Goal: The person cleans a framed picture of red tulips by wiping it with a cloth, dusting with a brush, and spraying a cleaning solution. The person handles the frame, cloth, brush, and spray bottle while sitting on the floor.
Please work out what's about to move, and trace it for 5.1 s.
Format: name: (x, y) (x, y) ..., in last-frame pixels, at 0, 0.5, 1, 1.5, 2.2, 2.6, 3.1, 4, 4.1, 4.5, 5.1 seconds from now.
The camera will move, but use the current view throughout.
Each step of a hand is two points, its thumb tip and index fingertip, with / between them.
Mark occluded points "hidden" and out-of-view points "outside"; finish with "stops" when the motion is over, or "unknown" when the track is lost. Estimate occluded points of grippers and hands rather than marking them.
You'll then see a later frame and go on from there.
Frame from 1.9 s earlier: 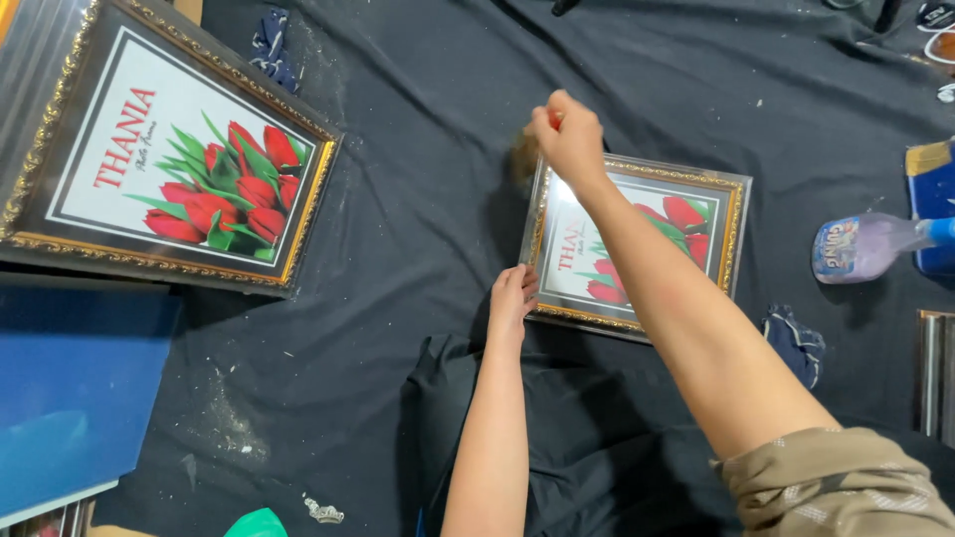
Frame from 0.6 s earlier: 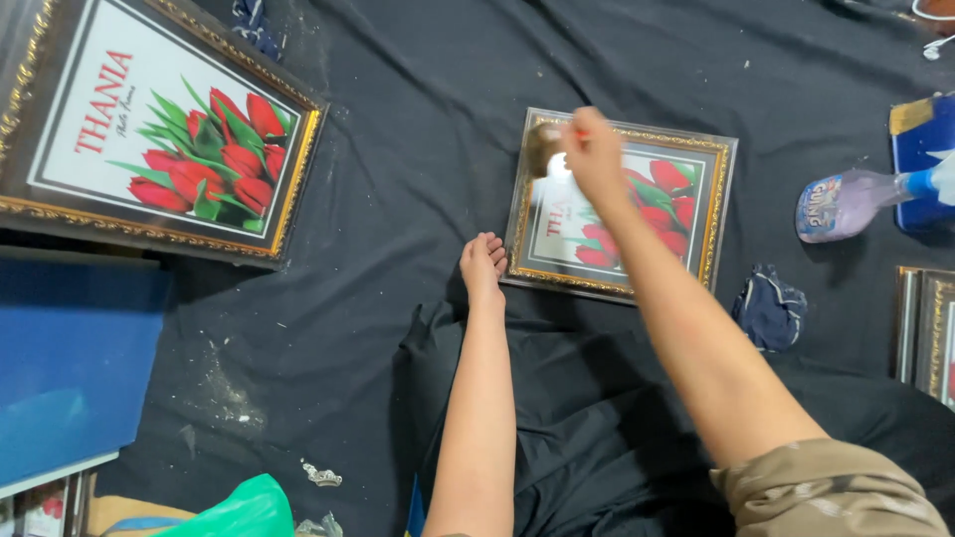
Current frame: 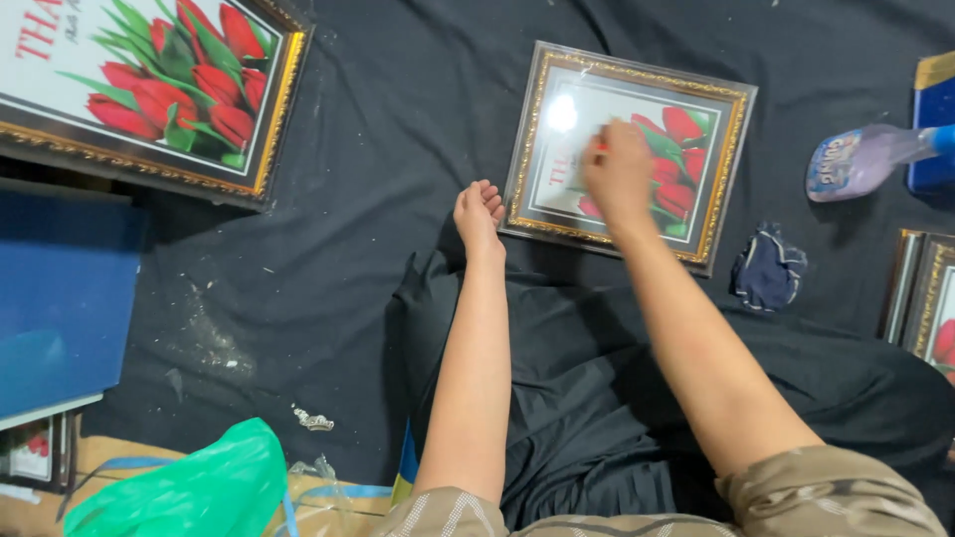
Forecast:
paintbrush with red-tipped wooden handle: (595, 154) (557, 59) (514, 199) (527, 185) (535, 104) (526, 215) (502, 223) (688, 231) (624, 219) (620, 190) (527, 177)
left hand: (473, 186)/(487, 182) (475, 186)/(490, 183) (431, 186)/(445, 184) (427, 191)/(443, 189) (437, 183)/(454, 180) (430, 188)/(445, 186) (425, 200)/(439, 197) (440, 190)/(454, 190) stops
right hand: (600, 144)/(604, 147) (549, 67)/(562, 67) (501, 221)/(510, 212) (532, 157)/(535, 161) (534, 132)/(540, 121) (531, 207)/(540, 208) (510, 217)/(515, 220) (696, 230)/(699, 238) (618, 227)/(619, 231) (630, 183)/(632, 193) (513, 168)/(522, 173)

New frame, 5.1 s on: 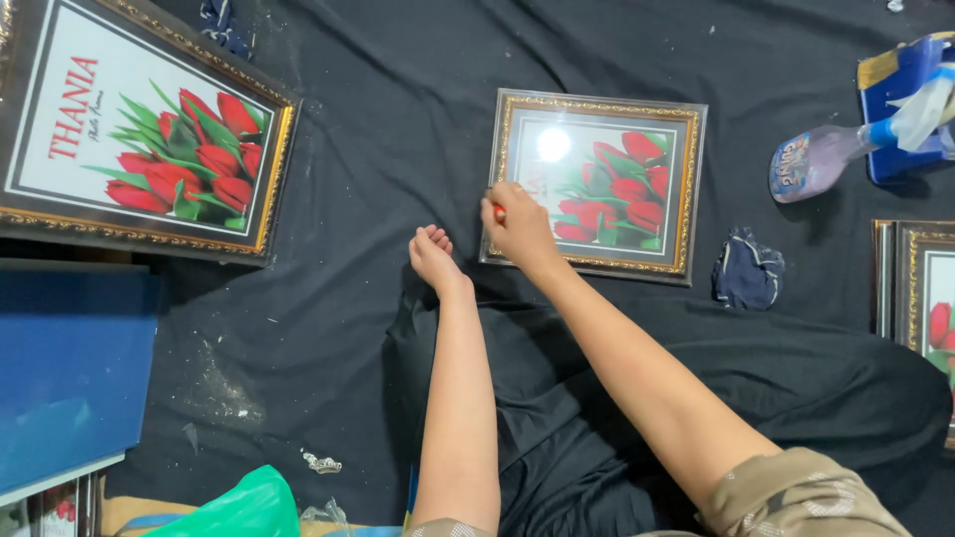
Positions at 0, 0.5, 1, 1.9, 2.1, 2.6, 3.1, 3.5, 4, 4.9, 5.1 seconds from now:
paintbrush with red-tipped wooden handle: (497, 210) (678, 183) (540, 181) (776, 140) (775, 154) (630, 171) (644, 134) (559, 160) (731, 127) (669, 105) (554, 103)
left hand: (419, 228)/(433, 228) (438, 218)/(451, 219) (475, 224)/(474, 225) (516, 235)/(496, 223) (517, 231)/(499, 222) (494, 229)/(477, 221) (486, 221)/(475, 216) (484, 219)/(477, 217) (486, 213)/(483, 211) (481, 208)/(485, 202) (474, 209)/(480, 203)
right hand: (483, 204)/(492, 207) (682, 181)/(688, 188) (551, 171)/(554, 174) (811, 110)/(820, 108) (807, 122)/(807, 129) (629, 168)/(635, 158) (650, 114)/(656, 122) (555, 164)/(557, 160) (726, 115)/(734, 120) (679, 66)/(684, 76) (555, 76)/(563, 82)

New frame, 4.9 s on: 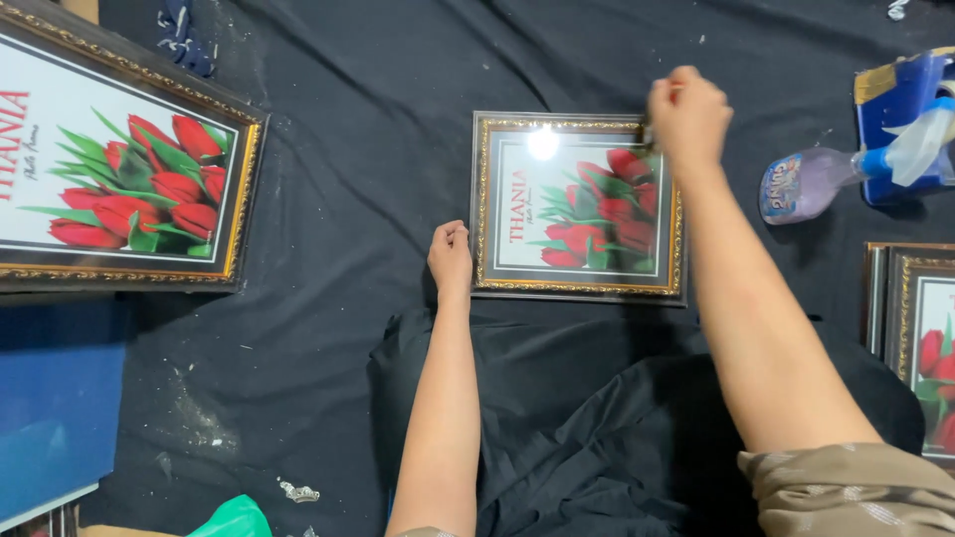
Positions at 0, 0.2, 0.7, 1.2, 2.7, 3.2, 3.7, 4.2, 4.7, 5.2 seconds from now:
paintbrush with red-tipped wooden handle: (654, 122) (533, 121) (500, 259) (492, 147) (563, 272) (591, 133) (594, 235) (611, 238) (665, 93) (641, 192)
left hand: (458, 231)/(463, 223) (450, 232)/(457, 224) (431, 235)/(435, 223) (428, 239)/(432, 227) (441, 228)/(442, 221) (386, 223)/(389, 229) (435, 215)/(435, 217) (434, 225)/(438, 252) (443, 232)/(416, 200) (489, 240)/(475, 207)
right hand: (663, 82)/(669, 93) (533, 93)/(541, 99) (503, 241)/(505, 239) (498, 136)/(508, 126) (562, 261)/(564, 254) (592, 133)/(599, 118) (593, 212)/(595, 208) (618, 221)/(619, 219) (673, 112)/(683, 99) (652, 162)/(652, 153)

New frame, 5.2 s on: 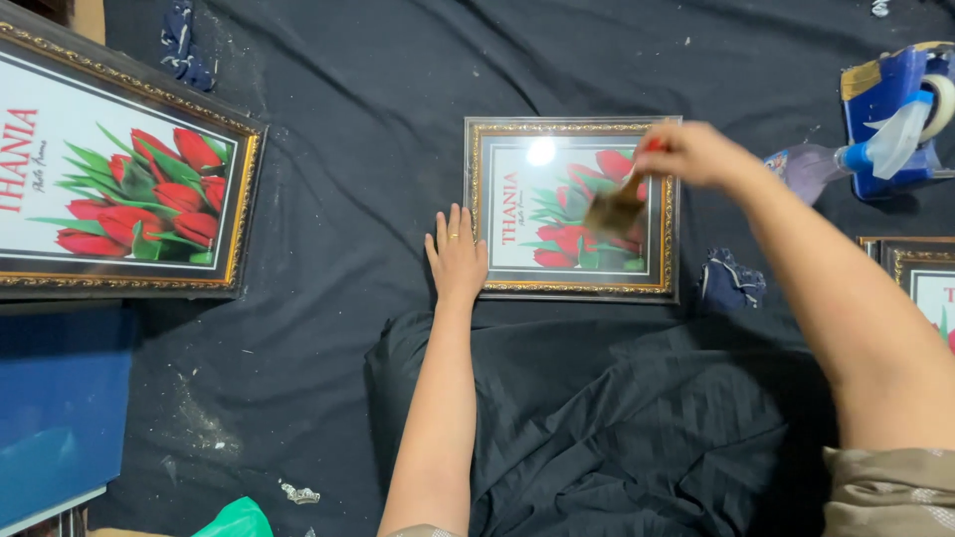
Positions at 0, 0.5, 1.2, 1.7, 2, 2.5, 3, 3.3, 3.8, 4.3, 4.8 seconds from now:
paintbrush with red-tipped wooden handle: (627, 194) (633, 274) (664, 242) (693, 111) (676, 215) (690, 117) (635, 119) (628, 118) (613, 116) (569, 174) (595, 173)
left hand: (479, 244)/(465, 212) (487, 241)/(466, 206) (486, 238)/(455, 206) (483, 237)/(452, 211) (481, 234)/(451, 209) (478, 233)/(451, 212) (476, 228)/(452, 208) (471, 226)/(450, 209) (464, 226)/(443, 211) (452, 227)/(434, 212) (442, 230)/(428, 217)
right hand: (636, 164)/(637, 156) (636, 256)/(633, 247) (680, 219)/(678, 214) (708, 94)/(715, 87) (705, 191)/(696, 186) (706, 93)/(713, 85) (625, 89)/(643, 84) (494, 83)/(510, 80) (625, 87)/(631, 92) (570, 166)/(577, 168) (602, 157)/(611, 159)

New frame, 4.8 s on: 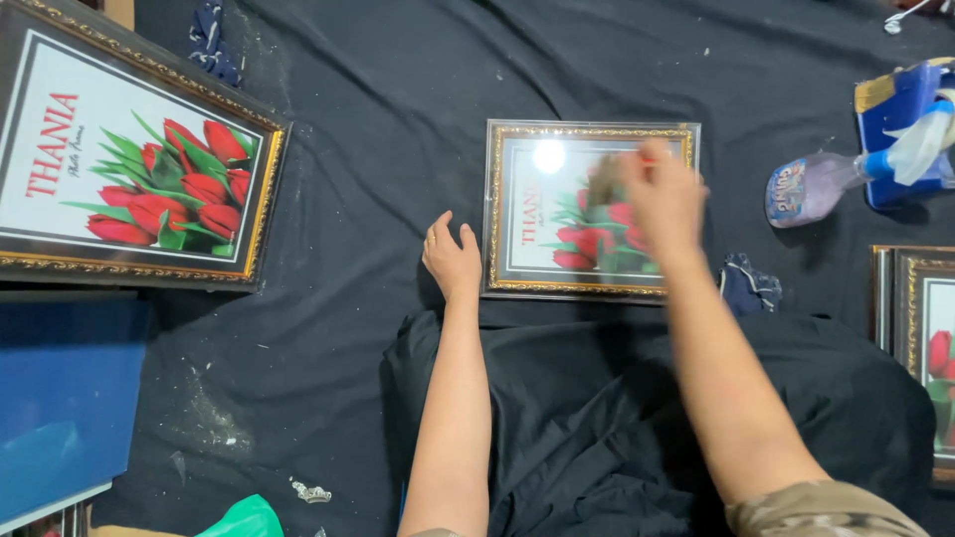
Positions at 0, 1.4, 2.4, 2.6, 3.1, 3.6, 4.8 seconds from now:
paintbrush with red-tipped wooden handle: (618, 175) (570, 260) (483, 293) (506, 271) (762, 182) (742, 192) (742, 192)
clear spray bottle with blue and white nozzle: (825, 182) (825, 182) (825, 182) (825, 182) (825, 182) (825, 182) (666, 300)
left hand: (463, 228)/(449, 216) (454, 234)/(445, 222) (436, 242)/(430, 232) (432, 247)/(427, 236) (489, 253)/(477, 235) (521, 301)/(468, 249) (517, 302)/(470, 250)
right hand: (627, 159)/(635, 161) (555, 274)/(560, 261) (468, 305)/(479, 301) (523, 267)/(523, 268) (750, 217)/(747, 208) (816, 206)/(836, 203) (643, 228)/(667, 242)

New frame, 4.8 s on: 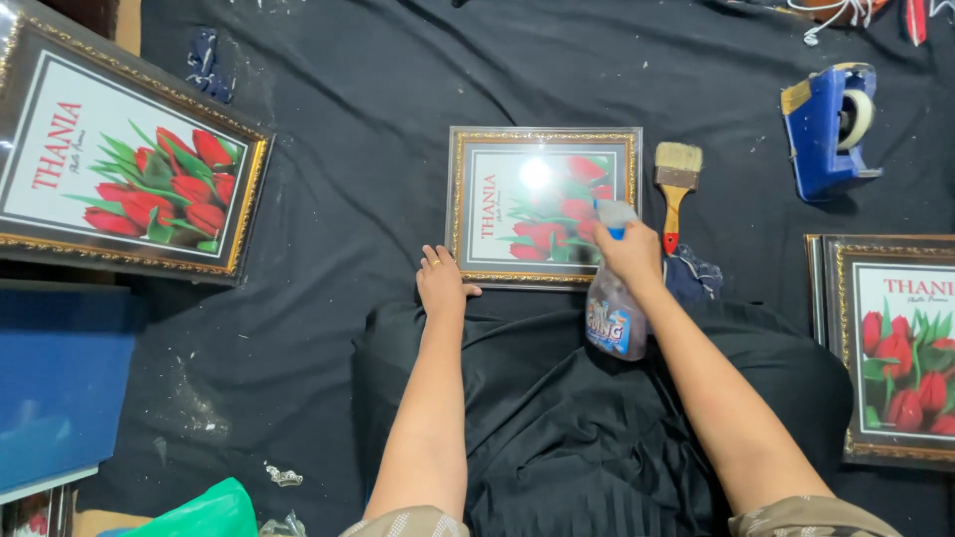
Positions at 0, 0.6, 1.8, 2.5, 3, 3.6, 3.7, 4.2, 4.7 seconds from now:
clear spray bottle with blue and white nozzle: (616, 291) (592, 285) (605, 298) (687, 214) (747, 162) stops
dark navy cloth with frayed edges: (692, 276) (692, 276) (692, 276) (692, 276) (692, 276) (684, 271) (684, 256) (602, 224) (545, 197)
left hand: (482, 296)/(438, 248) (482, 297)/(437, 249) (480, 297)/(436, 249) (477, 296)/(437, 247) (480, 292)/(436, 247) (481, 298)/(437, 248) (482, 295)/(438, 248) (479, 296)/(441, 230) (480, 295)/(444, 226)
right hand: (588, 222)/(615, 236) (569, 234)/(581, 239) (556, 262)/(555, 248) (697, 155)/(718, 148) (742, 167)/(792, 151) (689, 264)/(707, 250) (694, 251)/(710, 244) (594, 246)/(610, 226) (553, 224)/(550, 207)

